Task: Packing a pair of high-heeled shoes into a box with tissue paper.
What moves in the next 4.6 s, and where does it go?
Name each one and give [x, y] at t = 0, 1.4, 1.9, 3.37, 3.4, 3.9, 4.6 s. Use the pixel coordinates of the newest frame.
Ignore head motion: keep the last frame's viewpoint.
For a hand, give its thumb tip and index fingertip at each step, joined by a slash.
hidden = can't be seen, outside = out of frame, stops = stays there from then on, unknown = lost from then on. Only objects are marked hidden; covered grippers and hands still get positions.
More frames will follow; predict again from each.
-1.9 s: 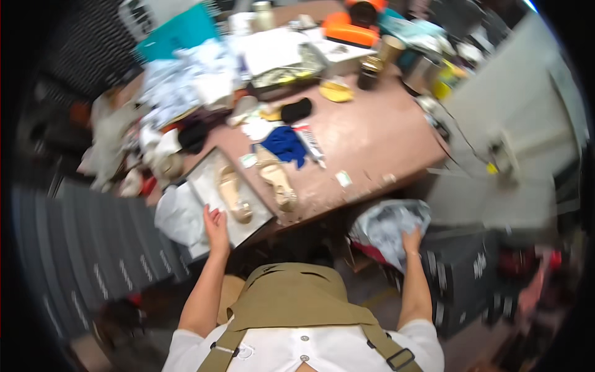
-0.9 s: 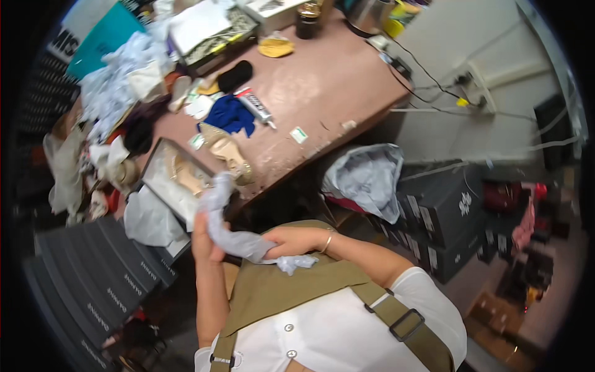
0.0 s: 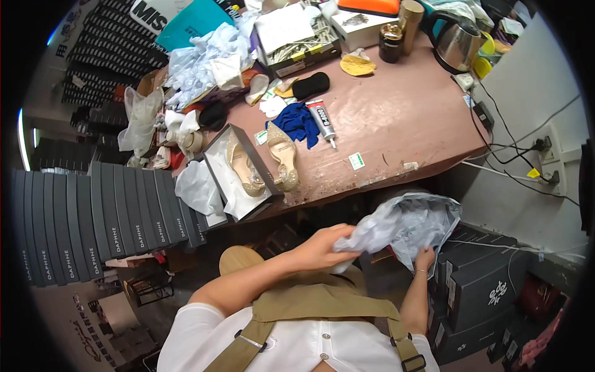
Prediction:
translucent white wrapping sheet: [370, 232] [192, 202] [205, 214] [232, 190] [232, 188] [194, 167] [244, 189]
translucent white wrapping sheet: [416, 240] [218, 243] [256, 139] [292, 63] stops
left hand: [357, 254]/[360, 238] [180, 189]/[186, 177] [189, 215]/[195, 207] [193, 198]/[192, 195] [192, 198]/[191, 195] [137, 194]/[153, 168] [228, 225]/[233, 225]
right hand: [420, 247]/[424, 247] [222, 206]/[228, 203] [288, 113]/[282, 114] [286, 155]/[291, 153] [292, 158]/[296, 156] [208, 189]/[212, 178] [256, 151]/[259, 139]

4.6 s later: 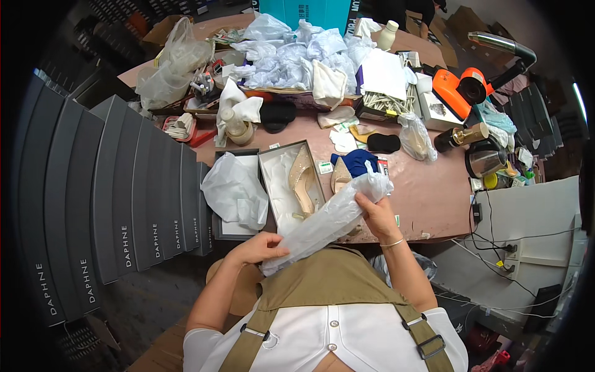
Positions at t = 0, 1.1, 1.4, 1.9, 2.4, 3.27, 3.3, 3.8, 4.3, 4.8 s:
translucent white wrapping sheet: [325, 223] [313, 221] [318, 222] [313, 213] [303, 217] [296, 218] [301, 219] [299, 214] [303, 201] [305, 208]
left hand: [289, 252]/[287, 251] [247, 221]/[244, 213] [241, 234]/[238, 226] [224, 210]/[230, 206] [249, 214]/[255, 204] [247, 204]/[223, 164] [248, 207]/[225, 161] [209, 183]/[223, 175] [276, 184]/[279, 177] [266, 176]/[275, 171]
right hand: [357, 195]/[358, 182] [389, 194]/[387, 187] [395, 195]/[393, 189] [398, 197]/[398, 191] [358, 197]/[356, 177] [328, 208]/[331, 203] [328, 208]/[332, 204] [339, 210]/[344, 207] [331, 208]/[336, 203] [337, 227]/[339, 221]

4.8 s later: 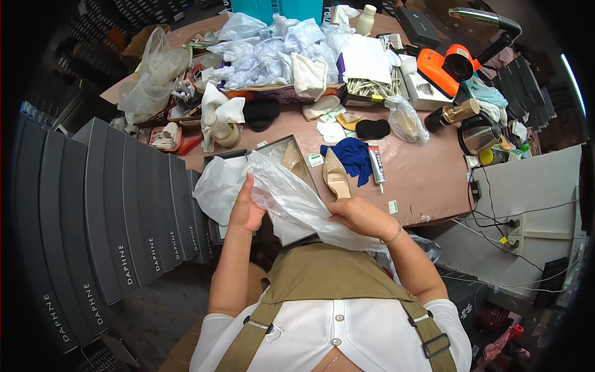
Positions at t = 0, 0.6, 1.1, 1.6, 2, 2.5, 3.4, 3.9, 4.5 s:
beige sparkly high-heeled shoe: [293, 160] [293, 160] [293, 160] [271, 205] [297, 271] [316, 265] [302, 253] [294, 250] [289, 246]
translucent white wrapping sheet: [297, 205] [296, 208] [336, 186] [343, 135] [256, 204] [290, 200] [282, 223] [273, 216] [274, 206]
left hand: [254, 176]/[264, 170] [228, 175]/[229, 168] [286, 194]/[279, 188] [271, 206]/[273, 194] [281, 225]/[290, 213] [292, 222]/[296, 205] [293, 244]/[298, 243] [287, 241]/[293, 238] [282, 235]/[289, 217]
right hand: [332, 220]/[333, 214] [392, 228]/[392, 221] [367, 196]/[367, 192] [362, 163]/[339, 141] [301, 223]/[270, 209] [333, 229]/[315, 215] [350, 219]/[343, 213] [341, 210]/[329, 205] [336, 203]/[321, 195]

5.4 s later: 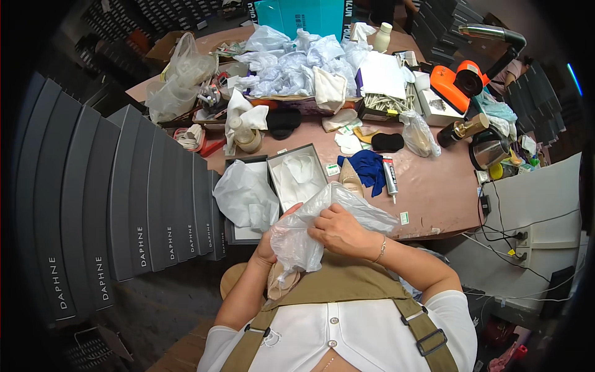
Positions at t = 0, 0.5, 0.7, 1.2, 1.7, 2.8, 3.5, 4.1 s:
beige sparkly high-heeled shoe: [290, 260] [293, 260] [290, 255] [283, 241] [313, 230] [315, 226] [247, 210] [251, 192]
translucent white wrapping sheet: [314, 221] [323, 223] [329, 207] [308, 202] [305, 187] [301, 185] [240, 179] [246, 175]
left hand: [290, 226]/[301, 205] [303, 233]/[311, 210] [305, 223]/[304, 204] [285, 214]/[282, 190] [294, 212]/[292, 196] [306, 206]/[293, 177] [236, 195]/[217, 174] [338, 233]/[333, 210]
right hand: [322, 238]/[319, 235] [328, 244]/[330, 240] [316, 246]/[314, 238] [334, 189]/[338, 187] [294, 216]/[298, 210] [310, 196]/[308, 176] [307, 203]/[305, 188] [420, 144]/[423, 140]

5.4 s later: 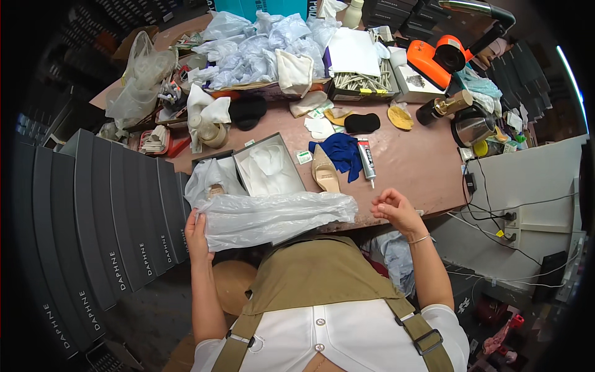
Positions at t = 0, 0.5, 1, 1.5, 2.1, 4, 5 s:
translucent white wrapping sheet: [274, 218] [276, 216] [288, 224] [300, 217] [300, 235] [258, 185] [336, 190]
left hand: [203, 213]/[203, 203] [198, 218]/[202, 213] [222, 217]/[226, 211] [212, 212]/[212, 201] [202, 215]/[206, 206] [277, 190]/[275, 173] [293, 174]/[285, 165]
right hand: [380, 206]/[380, 201] [354, 209]/[359, 200] [364, 199]/[364, 180] [383, 196]/[382, 191] [366, 228]/[359, 224] [295, 208]/[300, 201] [382, 199]/[378, 172]

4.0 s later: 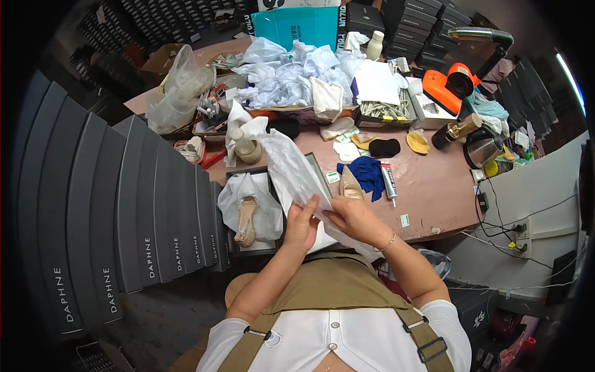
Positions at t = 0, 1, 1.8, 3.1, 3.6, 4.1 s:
beige sparkly high-heeled shoe: [351, 186] [351, 186] [360, 203] [347, 255] [345, 257] [343, 252]
translucent white wrapping sheet: [305, 188] [353, 205] [395, 146] [308, 223] [316, 225] [322, 220]
left hand: [314, 200]/[310, 187] [327, 187]/[319, 180] [362, 206]/[361, 193] [306, 231]/[306, 218] [345, 247]/[344, 229] [343, 235]/[347, 221]
right hand: [329, 215]/[334, 210] [404, 212]/[399, 189] [414, 168]/[402, 153] [365, 225]/[356, 218] [375, 215]/[365, 212] [381, 207]/[373, 202]

